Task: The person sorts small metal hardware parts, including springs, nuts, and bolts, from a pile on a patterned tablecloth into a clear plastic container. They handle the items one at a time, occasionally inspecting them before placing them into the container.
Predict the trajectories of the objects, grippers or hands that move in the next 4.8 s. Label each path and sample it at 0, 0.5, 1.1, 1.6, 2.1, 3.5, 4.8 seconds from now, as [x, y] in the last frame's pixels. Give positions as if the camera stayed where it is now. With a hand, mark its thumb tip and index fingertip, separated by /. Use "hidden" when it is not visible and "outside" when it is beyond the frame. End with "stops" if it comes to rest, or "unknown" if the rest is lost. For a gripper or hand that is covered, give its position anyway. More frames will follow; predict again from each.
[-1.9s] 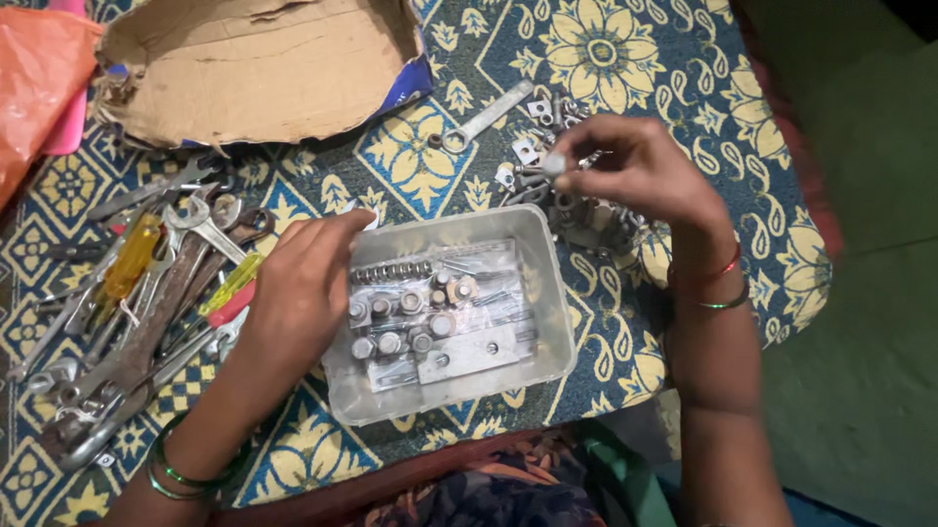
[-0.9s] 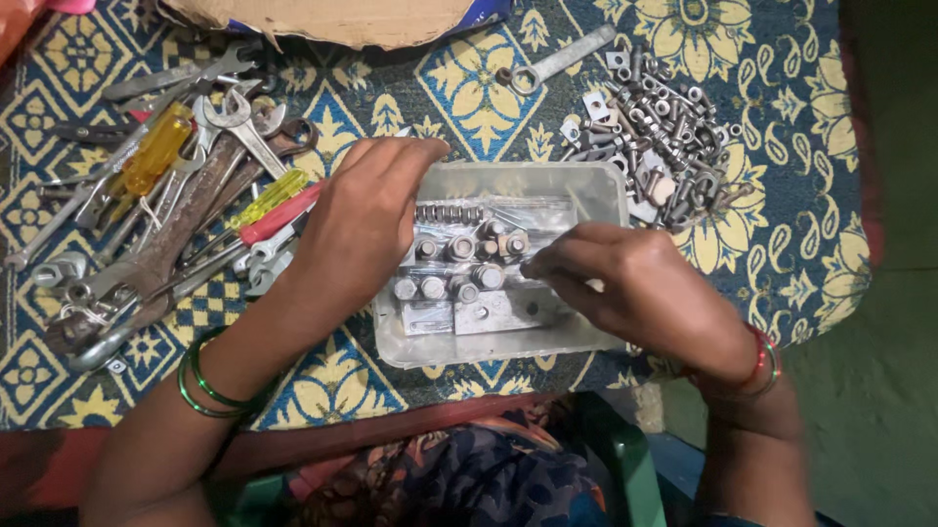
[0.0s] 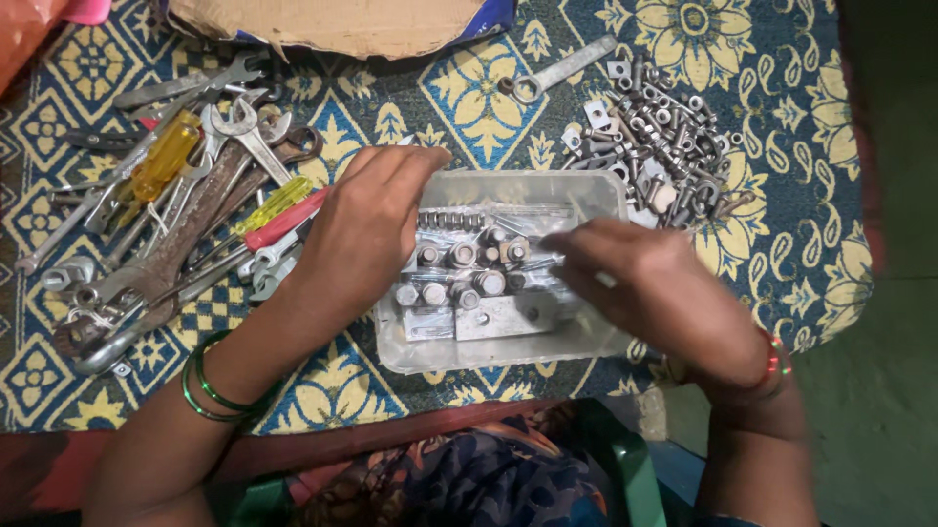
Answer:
thick silver bolt: hidden hidden hidden hidden hidden [634, 140] [659, 129]
left hand: [410, 194]/[436, 156] [431, 188]/[443, 161] [580, 136]/[591, 100] [551, 187]/[602, 133] [584, 143]/[598, 128] [633, 145]/[641, 125] [669, 122]/[746, 63]
right hand: [564, 276]/[553, 243] [667, 118]/[669, 107] [674, 144]/[670, 125] [601, 216]/[618, 150] [643, 179]/[638, 161] [646, 161]/[643, 122] [691, 146]/[640, 164]

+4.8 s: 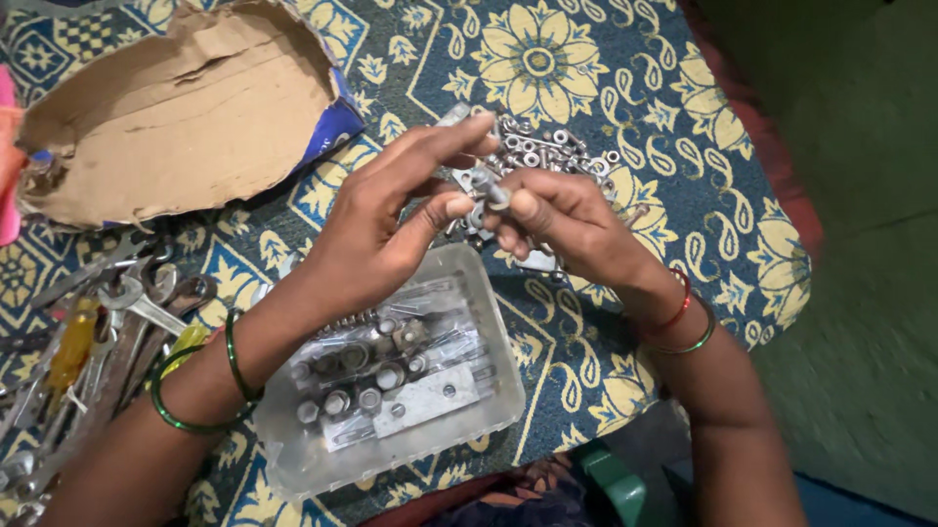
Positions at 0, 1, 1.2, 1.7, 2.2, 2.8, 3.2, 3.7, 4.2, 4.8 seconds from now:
thick silver bolt: [492, 190] [474, 217] [473, 225] [470, 221] [471, 209] [462, 219] stops
left hand: [456, 204]/[488, 141] [445, 215]/[462, 190] [465, 204]/[438, 203] [449, 225]/[446, 200] [446, 198]/[407, 206] [445, 206]/[419, 207] [436, 250]/[452, 185] [437, 227]/[431, 196] [436, 236]/[447, 192] [449, 234]/[427, 217]
right hand: [522, 200]/[495, 223] [496, 223]/[485, 245] [487, 232]/[478, 241] [489, 231]/[479, 241] [483, 222]/[476, 224] [472, 225]/[468, 218] [485, 216]/[474, 228] [479, 219]/[470, 218] [479, 218]/[471, 219] [479, 225]/[470, 226]

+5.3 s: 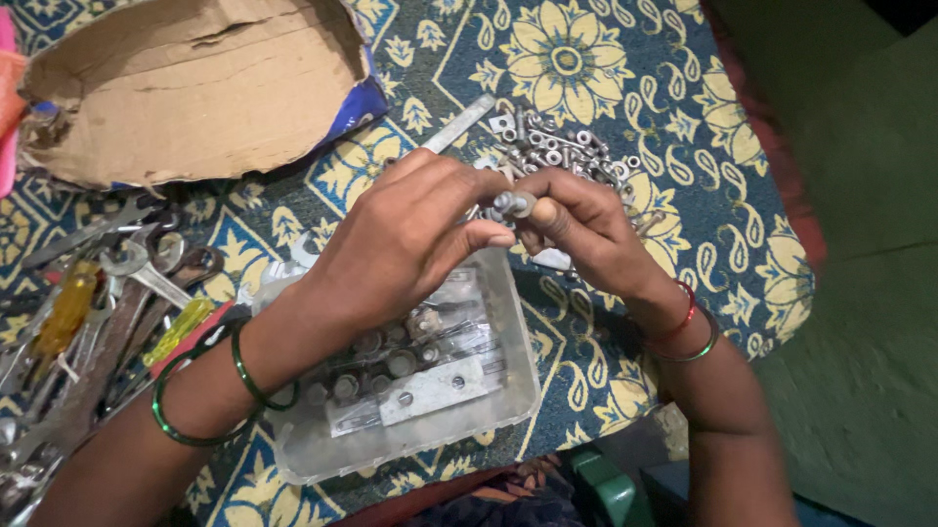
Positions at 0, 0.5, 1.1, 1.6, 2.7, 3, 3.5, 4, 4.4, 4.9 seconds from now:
thick silver bolt: [511, 203] [485, 208] [312, 299] [304, 314] [316, 310] [319, 312] [321, 313] [315, 303] [306, 289] [322, 288]
silver hex nut: [506, 203] [485, 209] [319, 299] [319, 313] [327, 307] [330, 310] hidden hidden hidden hidden
slender steel bolt: hidden hidden hidden hidden hidden hidden [533, 187] [569, 136] [473, 228] [368, 266]
left hand: [505, 237]/[494, 192] [484, 229]/[484, 192] [321, 310]/[319, 283] [315, 320]/[311, 297] [320, 318]/[322, 294] [318, 322]/[325, 296] [326, 323]/[329, 298] [322, 314]/[319, 287] [343, 300]/[338, 280] [355, 291]/[358, 261]
right hand: [537, 206]/[510, 211] [529, 206]/[510, 195] [563, 181]/[564, 162] [483, 251]/[471, 224] [473, 243]/[457, 218] [522, 231]/[514, 211] [540, 173]/[517, 167] [567, 144]/[552, 120] [473, 242]/[462, 229] [453, 199]/[428, 165]

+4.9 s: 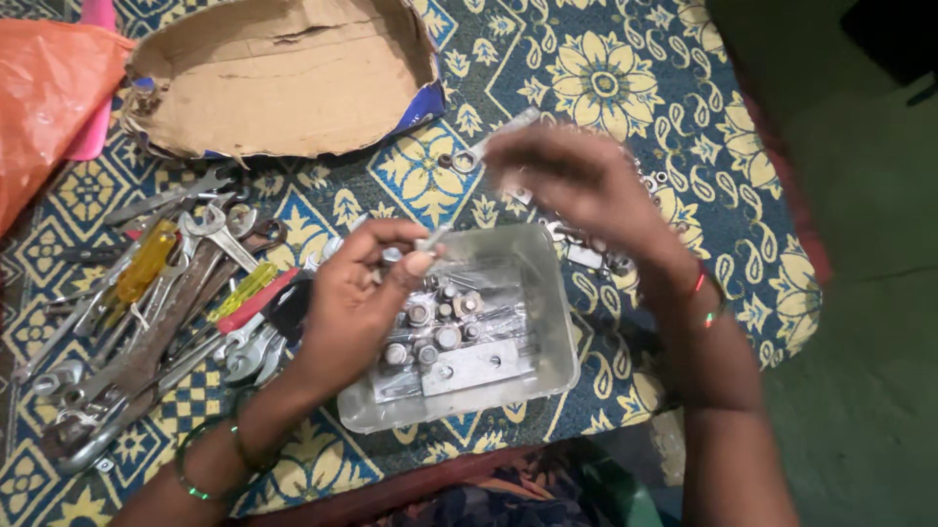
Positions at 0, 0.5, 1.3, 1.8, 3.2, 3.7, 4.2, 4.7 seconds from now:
thick silver bolt: [390, 256] [357, 269] [373, 276] [378, 284] [359, 283] [352, 294] [361, 292] [360, 291]
slender steel bolt: [432, 240] [403, 246] [420, 253] [431, 267] [400, 267] [411, 268] [422, 263] [418, 269]
small steel washer: hidden hidden [453, 223] [456, 253] [391, 275] [402, 275] [411, 268] [412, 272]
dark rusty nut: [444, 161] [444, 161] [444, 161] [444, 161] [444, 161] [439, 186] [433, 219] [425, 262]
flat silver ring spanner: [495, 139] [495, 139] [495, 139] [495, 139] [495, 139] [516, 117] [511, 147] [511, 147]
left hand: [420, 260]/[422, 236] [394, 270]/[390, 240] [408, 281]/[400, 256] [417, 291]/[409, 267] [385, 294]/[390, 261] [397, 293]/[402, 259] [410, 284]/[409, 255] [411, 285]/[406, 263]
right hand: [515, 187]/[499, 154] [542, 148]/[547, 136] [487, 228]/[462, 204] [469, 264]/[453, 241] [540, 134]/[532, 122] [447, 183]/[438, 172] [445, 259]/[428, 240] [456, 272]/[445, 260]

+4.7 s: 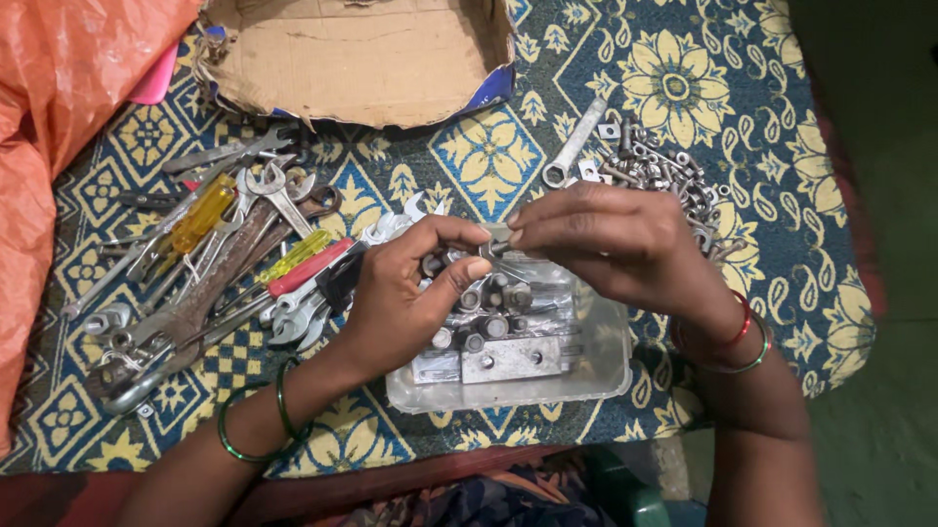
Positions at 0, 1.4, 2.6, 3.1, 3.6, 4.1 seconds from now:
thick silver bolt: [432, 263] [419, 256] [413, 267] stops
slender steel bolt: [495, 249] [461, 244] [465, 250] [475, 247] [483, 244] [470, 251]
small steel washer: [485, 252] [448, 250] [452, 255] stops
dark rusty nut: [501, 243] [456, 247] [459, 253] [469, 249] [476, 247] [464, 253]
left hand: [483, 264]/[481, 242] [440, 267]/[436, 233] [445, 271]/[439, 239] [453, 272]/[450, 241] [459, 269]/[456, 238] [449, 276]/[445, 241]
right hand: [535, 256]/[528, 242] [679, 120]/[675, 113] [633, 175]/[626, 166] [616, 155]/[608, 155] [632, 158]/[625, 142] [682, 174]/[673, 153]

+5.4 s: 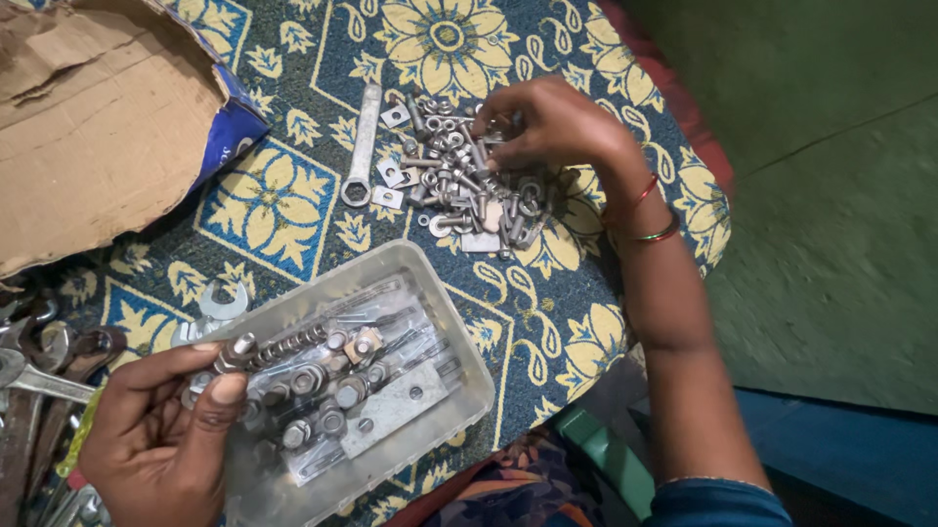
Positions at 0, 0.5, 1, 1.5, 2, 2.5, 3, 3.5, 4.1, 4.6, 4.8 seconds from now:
slender steel bolt: [240, 347] [237, 349] [240, 351] [243, 348] [265, 335] [257, 346] [246, 359] stops
small steel washer: [227, 362] [224, 363] [226, 366] [229, 363] [249, 349] [243, 358] [232, 373] [229, 376] stops
dark rusty nut: [233, 354] [230, 356] [232, 358] [235, 356] [257, 342] [250, 352] [238, 366] [235, 370] stops
small shiny hex nut: hidden hidden hidden [446, 148] [371, 205] hidden hidden hidden hidden hidden hidden
left hand: [228, 380]/[203, 364] [225, 382]/[200, 366] [226, 385]/[202, 365] [226, 387]/[197, 355] [249, 374]/[227, 344] [243, 386]/[221, 353] [231, 397]/[201, 366] [228, 400]/[199, 371] [228, 398]/[203, 371] [226, 398]/[196, 371] [225, 397]/[195, 371]
right hand: [493, 166]/[479, 130] [474, 117]/[460, 106] [477, 129]/[469, 114] [451, 155]/[448, 146] [384, 206]/[368, 197] [460, 167]/[448, 151] [454, 198]/[442, 182] [438, 183]/[417, 168] [453, 175]/[436, 157] [416, 227]/[403, 221] [435, 199]/[419, 193]

